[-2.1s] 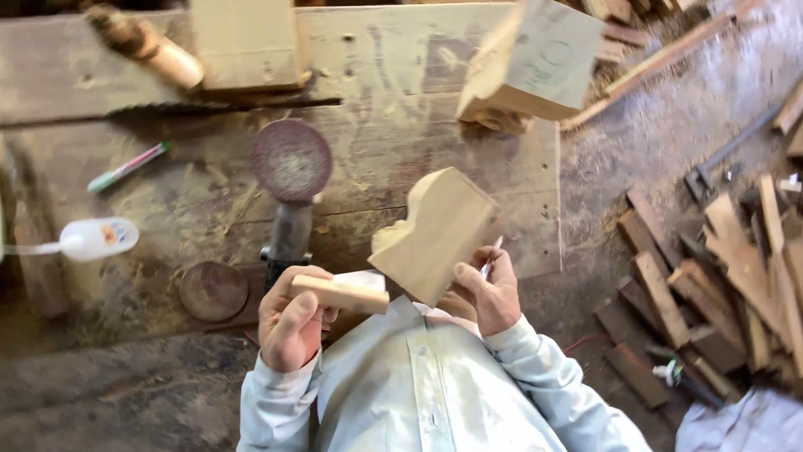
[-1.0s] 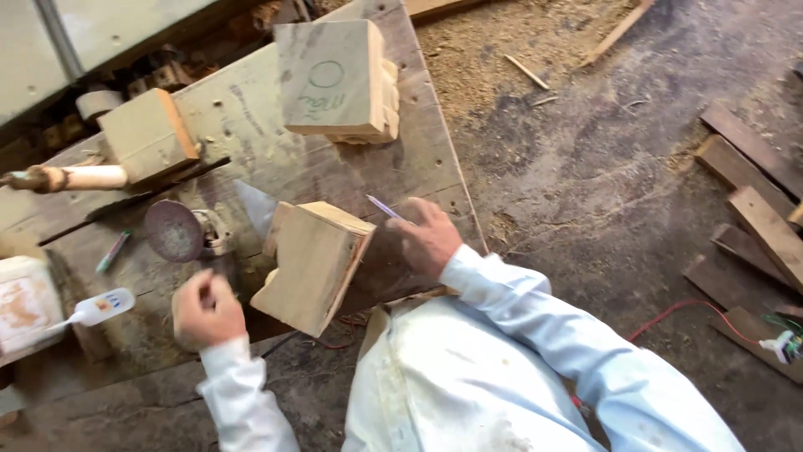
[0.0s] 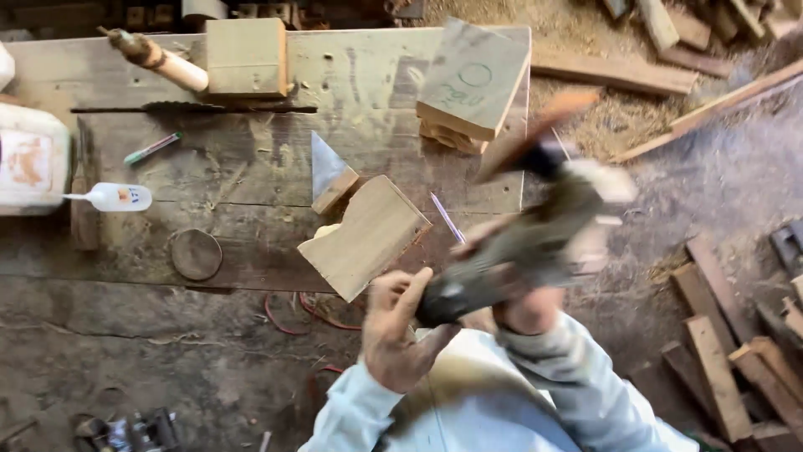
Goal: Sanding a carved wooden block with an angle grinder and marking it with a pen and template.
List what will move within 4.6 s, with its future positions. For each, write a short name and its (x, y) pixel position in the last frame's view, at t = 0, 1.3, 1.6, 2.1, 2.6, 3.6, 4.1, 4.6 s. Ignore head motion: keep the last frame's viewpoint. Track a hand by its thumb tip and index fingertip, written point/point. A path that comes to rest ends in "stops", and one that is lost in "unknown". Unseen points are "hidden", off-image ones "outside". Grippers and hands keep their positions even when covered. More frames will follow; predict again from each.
curved-cut wooden block with bark edge: (365, 237) (365, 235) (363, 236) (356, 236) (359, 230) (358, 235) (353, 255) (355, 271)
angle grinder with sanding disc: (533, 239) (458, 227) (436, 208) (434, 235) (402, 281) (538, 245) (563, 297) (490, 313)
left hand: (460, 328)/(430, 271) (328, 245)/(308, 227) (327, 244)/(308, 227) (321, 245)/(309, 227) (295, 247)/(310, 230) (350, 312)/(284, 236) (331, 284)/(297, 240) (327, 281)/(297, 252)
right hand: (475, 279)/(471, 247) (430, 253)/(440, 232) (405, 232)/(418, 215) (413, 273)/(426, 245) (391, 314)/(405, 284) (505, 267)/(515, 258) (522, 313)/(534, 300) (469, 344)/(482, 320)

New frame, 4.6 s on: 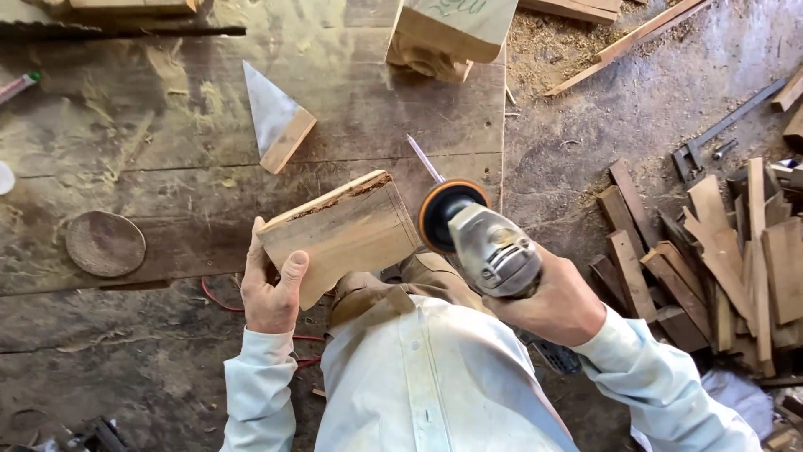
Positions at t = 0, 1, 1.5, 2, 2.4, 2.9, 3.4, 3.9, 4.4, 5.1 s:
curved-cut wooden block with bark edge: (341, 236) (337, 234) (339, 232) (337, 231) (335, 241) (335, 241) (385, 230) (389, 232) (402, 211) (407, 215)
triangular metal template with wooden stock: (276, 122) (276, 122) (276, 122) (276, 122) (276, 122) (276, 122) (276, 122) (276, 122) (276, 122) (271, 192)
angle grinder with sanding disc: (502, 264) (480, 239) (474, 202) (493, 245) (557, 205) (303, 257) (146, 211) (157, 160) (160, 151) (158, 169)
left hand: (306, 252)/(260, 221) (308, 255)/(258, 220) (310, 257)/(260, 220) (305, 258)/(256, 220) (458, 354)/(439, 290) outside/(274, 328) (197, 281)/(126, 242) (196, 221)/(135, 185) (217, 209)/(171, 188) (271, 210)/(248, 178)
right hand: (485, 300)/(494, 271) (465, 279)/(481, 245) (454, 244)/(467, 210) (483, 287)/(492, 258) (528, 238)/(524, 181) (313, 319)/(296, 314) (318, 300)/(280, 245) (420, 310)/(389, 324) (389, 277)/(397, 206) (438, 176)/(445, 154)

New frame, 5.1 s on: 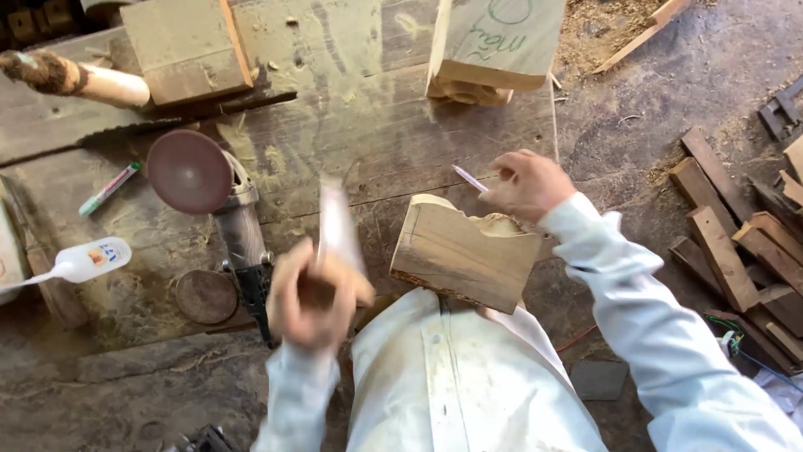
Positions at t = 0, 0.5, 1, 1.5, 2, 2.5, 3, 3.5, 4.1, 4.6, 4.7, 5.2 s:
triangular metal template with wooden stock: (339, 247) (442, 283) (429, 269) (428, 267) (418, 266) (420, 253) (418, 270) (422, 271) stops
white and blue ballpoint pen: (477, 183) (535, 152) (431, 268) (433, 268) (430, 267) (421, 273) (412, 280) (332, 303) (384, 294) (385, 310) (380, 337) (375, 321)
left hand: (341, 264)/(318, 241) (428, 304)/(418, 300) (424, 294)/(416, 297) (423, 295)/(415, 297) (419, 297)/(404, 287) (417, 271)/(417, 270) (361, 282)/(370, 296) (355, 276)/(359, 278) (400, 265)/(405, 259) (400, 274)/(406, 264) (396, 291)/(400, 284) (388, 284)/(401, 277)
right hand: (490, 198)/(495, 174) (523, 182)/(522, 173) (438, 311)/(421, 275) (439, 311)/(421, 277) (434, 311)/(421, 276) (431, 310)/(420, 281) (430, 311)/(423, 290) (437, 308)/(419, 282) stops

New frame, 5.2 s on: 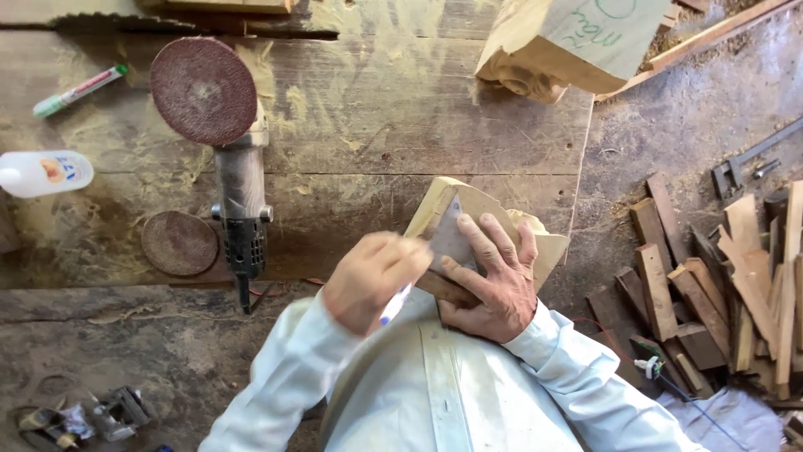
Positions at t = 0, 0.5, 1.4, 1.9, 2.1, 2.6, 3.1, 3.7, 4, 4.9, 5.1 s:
triangular metal template with wooden stock: (449, 251) (448, 254) (457, 302) (445, 280) (442, 279) (445, 274) stops
white and blue ballpoint pen: (398, 299) (423, 241) (343, 276) (395, 234) (395, 235) (347, 280) (352, 316) (367, 305) (367, 304) (379, 303) (374, 328)
left hand: (422, 261)/(434, 256) (449, 219)/(457, 215) (372, 279)/(376, 286) (411, 243)/(405, 230) (410, 242)/(405, 233) (367, 282)/(386, 275) (374, 297)/(377, 290) (385, 290)/(382, 271) (383, 291)/(381, 271) (394, 277)/(393, 260) (392, 301)/(393, 284)
right hand: (445, 295)/(441, 265) (445, 296)/(440, 264) (492, 319)/(501, 325) (449, 281)/(451, 268) (443, 282)/(445, 267) (446, 279)/(450, 263) (441, 280)/(448, 263) stops

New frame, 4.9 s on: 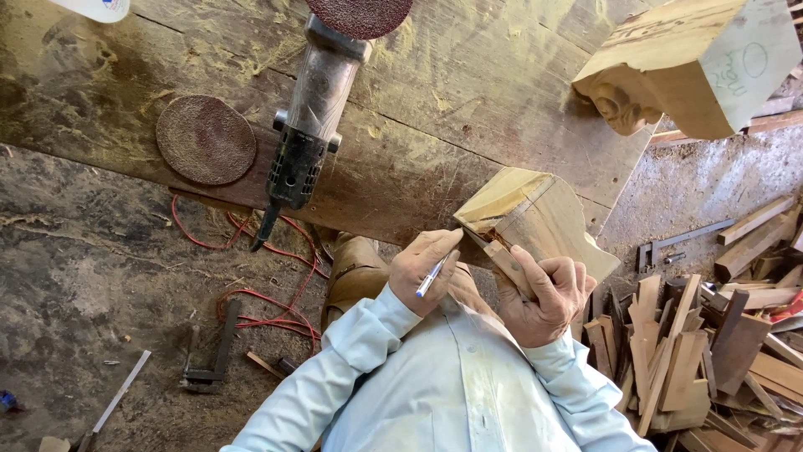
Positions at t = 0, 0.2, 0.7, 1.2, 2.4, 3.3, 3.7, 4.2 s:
curved-cut wooden block with bark edge: (537, 226) (537, 226) (537, 226) (533, 239) (539, 228) (593, 223) stops
triangular metal template with wooden stock: (503, 261) (505, 258) (503, 259) (617, 290) (596, 252) (611, 254) (587, 224) (573, 191)
white and blue ballpoint pen: (432, 275) (440, 298) (432, 271) (426, 222) (443, 190) (419, 242) (464, 253) (458, 240)
left hand: (455, 252)/(463, 234) (467, 274)/(477, 256) (457, 248)/(466, 230) (458, 204)/(467, 183) (462, 179)/(475, 172) (450, 242)/(456, 242) (494, 256)/(498, 249) (489, 238)/(491, 222)
right hand: (496, 268)/(516, 251) (497, 263)/(518, 248) (498, 263)/(518, 249) (635, 305)/(626, 283) (623, 270)/(608, 250) (627, 270)/(639, 246) (593, 223)/(607, 198) (590, 184)/(609, 160)

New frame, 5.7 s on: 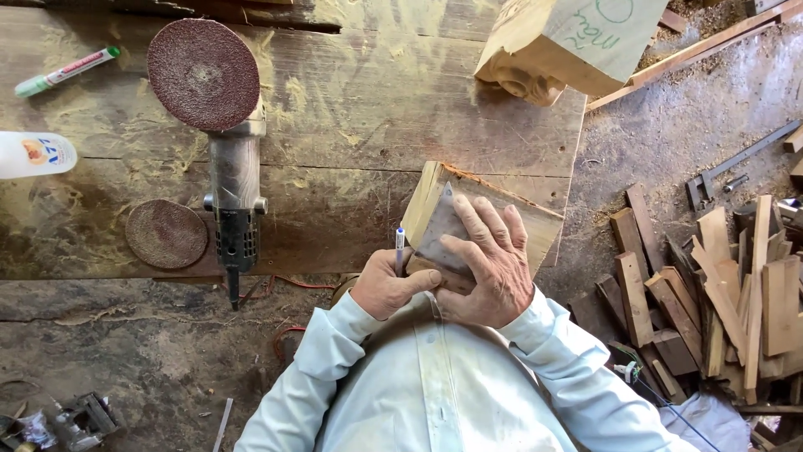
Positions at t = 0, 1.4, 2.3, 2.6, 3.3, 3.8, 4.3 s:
white and blue ballpoint pen: (400, 250) (402, 251) (400, 249) (333, 275) (396, 284) (378, 299) (423, 194)
left hand: (453, 272)/(443, 277) (447, 273)/(434, 280) (450, 275)/(436, 281) (372, 267)/(389, 267) (429, 249)/(434, 238) (412, 268)/(417, 269) (445, 189)/(442, 204)

